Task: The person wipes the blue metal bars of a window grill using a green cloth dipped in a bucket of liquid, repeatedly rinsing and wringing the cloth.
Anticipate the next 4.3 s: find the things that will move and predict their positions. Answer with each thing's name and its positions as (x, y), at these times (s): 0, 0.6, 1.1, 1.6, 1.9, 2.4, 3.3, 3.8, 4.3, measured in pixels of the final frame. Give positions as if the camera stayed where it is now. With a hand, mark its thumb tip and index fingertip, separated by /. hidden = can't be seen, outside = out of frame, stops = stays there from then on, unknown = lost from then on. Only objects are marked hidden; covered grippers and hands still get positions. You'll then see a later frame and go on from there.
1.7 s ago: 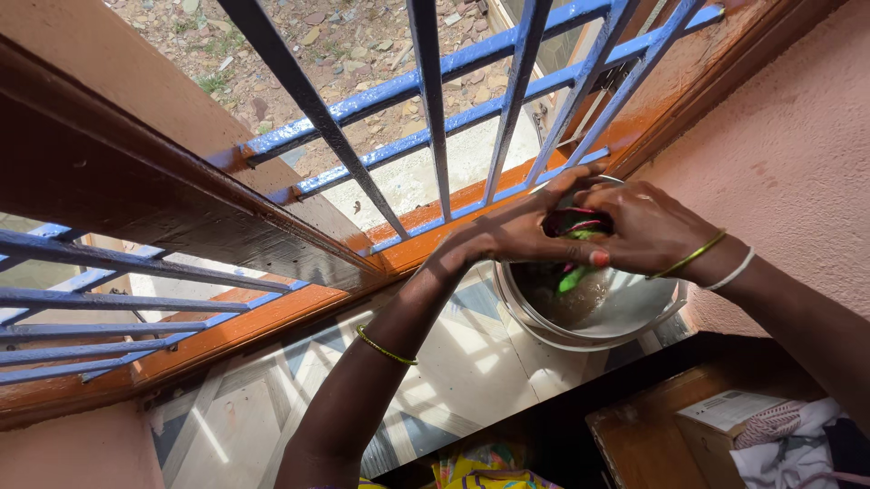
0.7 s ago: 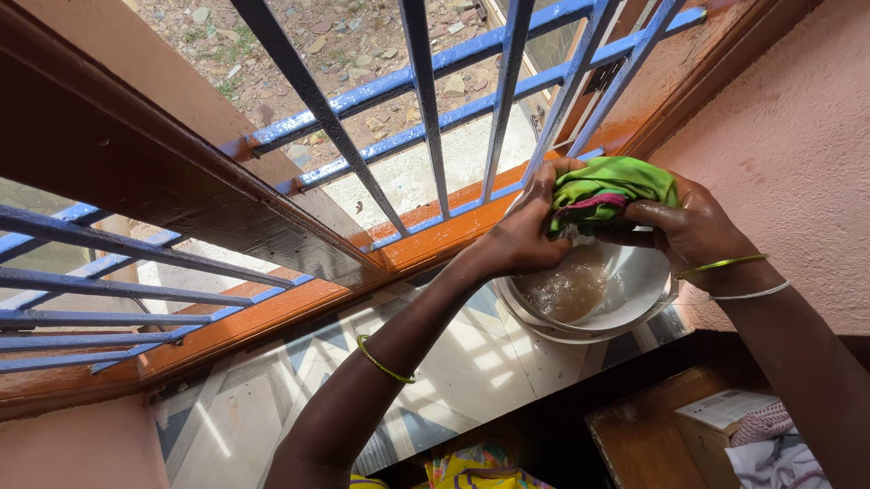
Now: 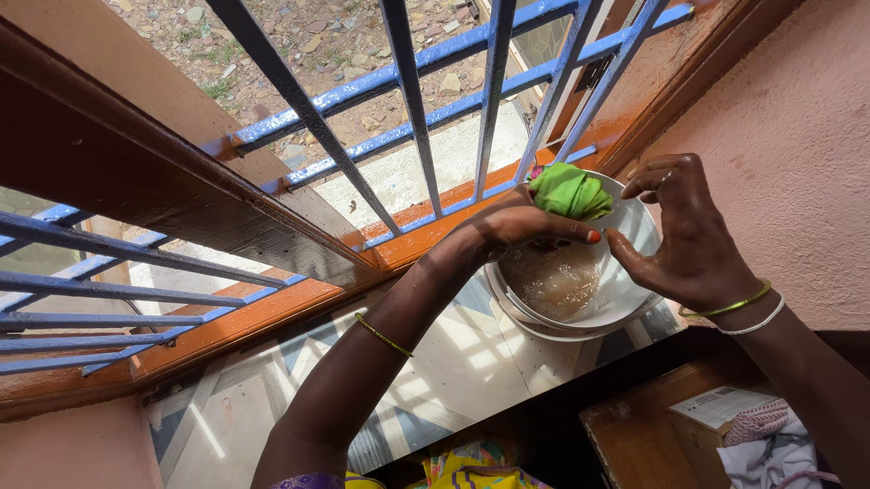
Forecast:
green cloth with pink trim: (568, 194) (576, 203) (584, 210) (585, 225) hidden hidden (650, 178) outside outside
left hand: (590, 239)/(586, 218) (569, 239)/(555, 210) (585, 258)/(582, 247) (583, 226)/(579, 203) (577, 221)/(581, 179) (575, 232)/(591, 177) (642, 180)/(633, 41) outside outside
right hand: (612, 241)/(616, 191) (554, 265)/(578, 242) (577, 225)/(565, 187) (575, 234)/(595, 207) (575, 243)/(591, 232) (584, 252)/(589, 244) (635, 204)/(669, 124) outside outside

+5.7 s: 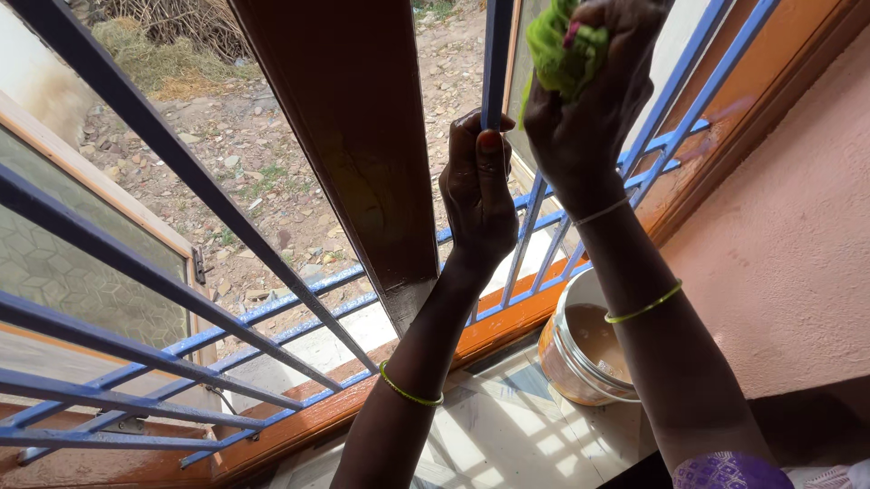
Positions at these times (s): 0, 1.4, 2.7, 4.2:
green cloth with pink trim: (564, 52) (482, 119) (588, 9) (658, 71)
left hand: (488, 139)/(507, 131) (484, 220)/(487, 198) (548, 103)/(523, 75) (615, 119)/(578, 76)
right hand: (551, 44)/(569, 45) (470, 138)/(501, 116) outside (636, 77)/(726, 30)

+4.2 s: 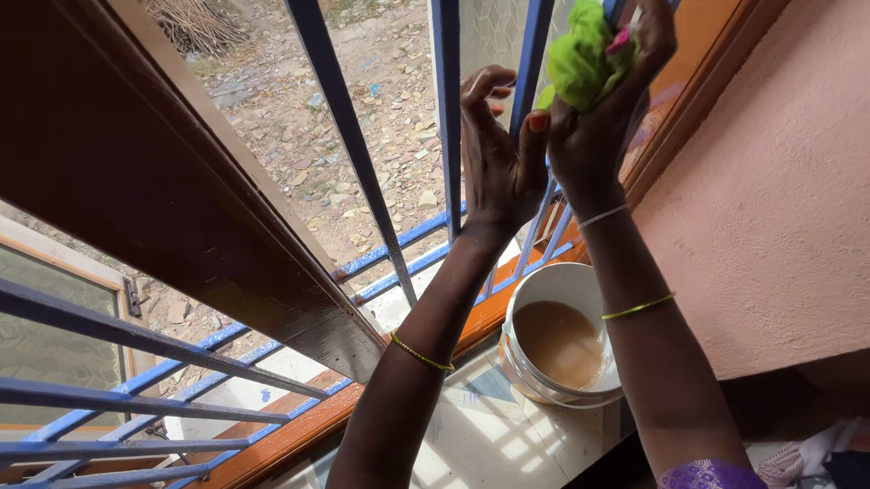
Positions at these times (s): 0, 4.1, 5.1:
green cloth with pink trim: (587, 61) hidden (611, 177)
left hand: (542, 118)/(502, 71) (552, 134)/(532, 74) (552, 130)/(531, 72)

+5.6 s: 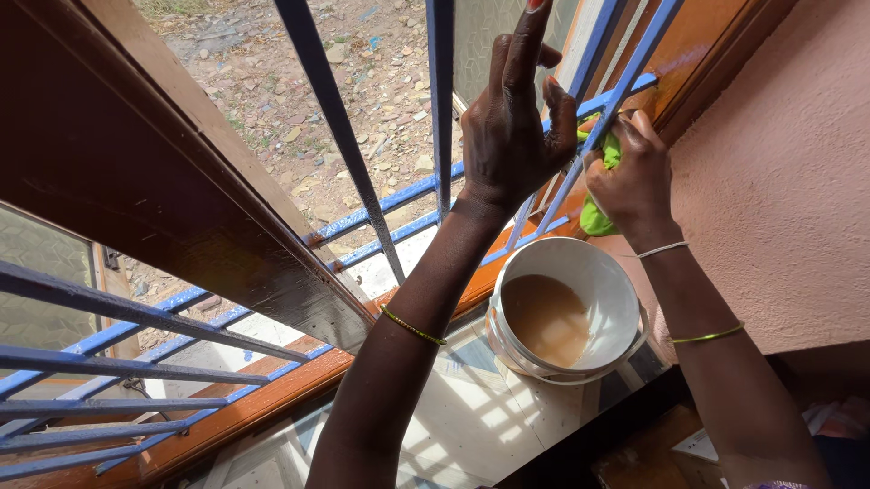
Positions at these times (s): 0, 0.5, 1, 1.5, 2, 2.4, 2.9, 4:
green cloth with pink trim: (600, 177) (568, 217) (576, 216) (583, 185) (574, 208) (538, 189) (537, 190) (534, 216)
left hand: (550, 81)/outside (554, 75)/outside (543, 77)/outside (542, 80)/outside (531, 80)/outside (482, 183)/(507, 163) (433, 145)/(416, 93) (465, 125)/(480, 99)
right hand: (601, 158)/(593, 135) (568, 183)/(586, 135) (564, 173)/(568, 136) (569, 177)/(572, 145) (561, 174)/(563, 150) (532, 198)/(536, 156) (528, 202)/(510, 169) (518, 194)/(523, 174)

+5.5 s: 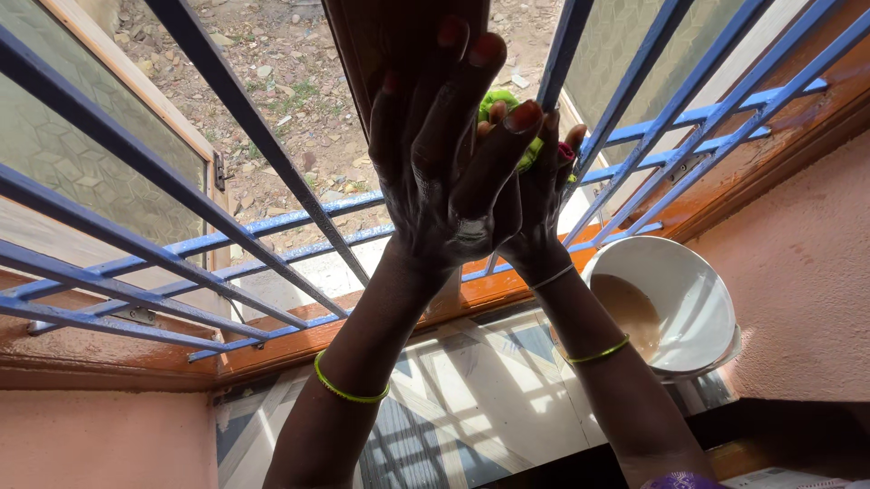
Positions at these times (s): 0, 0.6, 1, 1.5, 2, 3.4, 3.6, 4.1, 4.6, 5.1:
green cloth with pink trim: (510, 125) (497, 241) (493, 284) (598, 207) (567, 279) (665, 317) (654, 340) (660, 327) (769, 306) (738, 282)
left hand: (541, 142)/(530, 99) (566, 193)/(607, 144) (553, 117)/(532, 55) (583, 129)/(536, 66) (591, 166)/(572, 123) (645, 290)/(664, 240) (637, 296)/(648, 248) (717, 314)/(730, 248) (720, 315)/(783, 257) (715, 296)/(737, 244)
right hand: (463, 169)/(491, 121) (477, 206)/(491, 183) (482, 285)/(487, 269) (527, 207)/(561, 189) (583, 293)/(607, 253) (667, 308)/(685, 289) (657, 321)/(668, 305) (673, 327)/(666, 306) (775, 342)/(787, 299) (719, 319)/(717, 279)

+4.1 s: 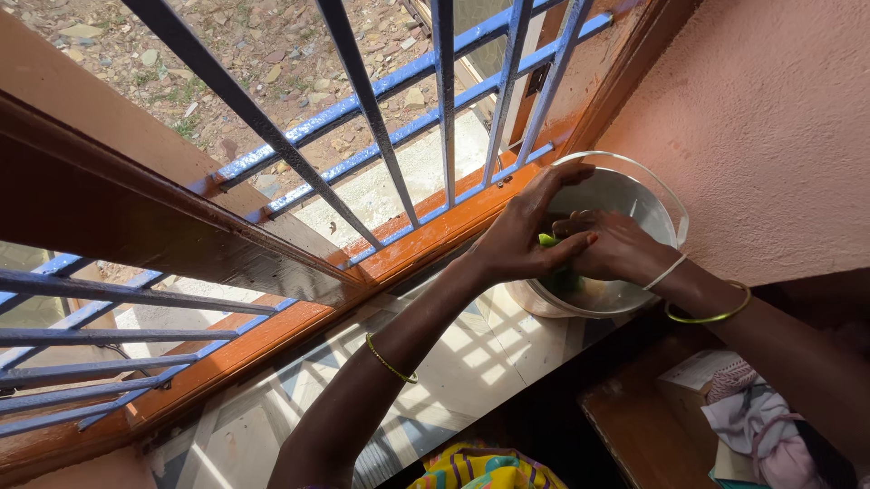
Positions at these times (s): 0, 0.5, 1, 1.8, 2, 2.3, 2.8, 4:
green cloth with pink trim: (557, 258) (638, 216) (607, 197) (593, 214) (588, 213) (595, 209) (609, 202) (625, 193)
left hand: (586, 241)/(583, 167) (595, 238)/(636, 163) (587, 219)/(596, 159) (586, 270)/(581, 241) (575, 252)/(577, 230) (591, 220)/(593, 194) (632, 222)/(597, 170) (680, 185)/(656, 180)
right hand: (568, 255)/(559, 235) (651, 249)/(656, 202) (598, 240)/(592, 198) (589, 253)/(586, 182) (577, 241)/(592, 209) (569, 244)/(573, 230) (581, 258)/(622, 171) (583, 228)/(604, 178)

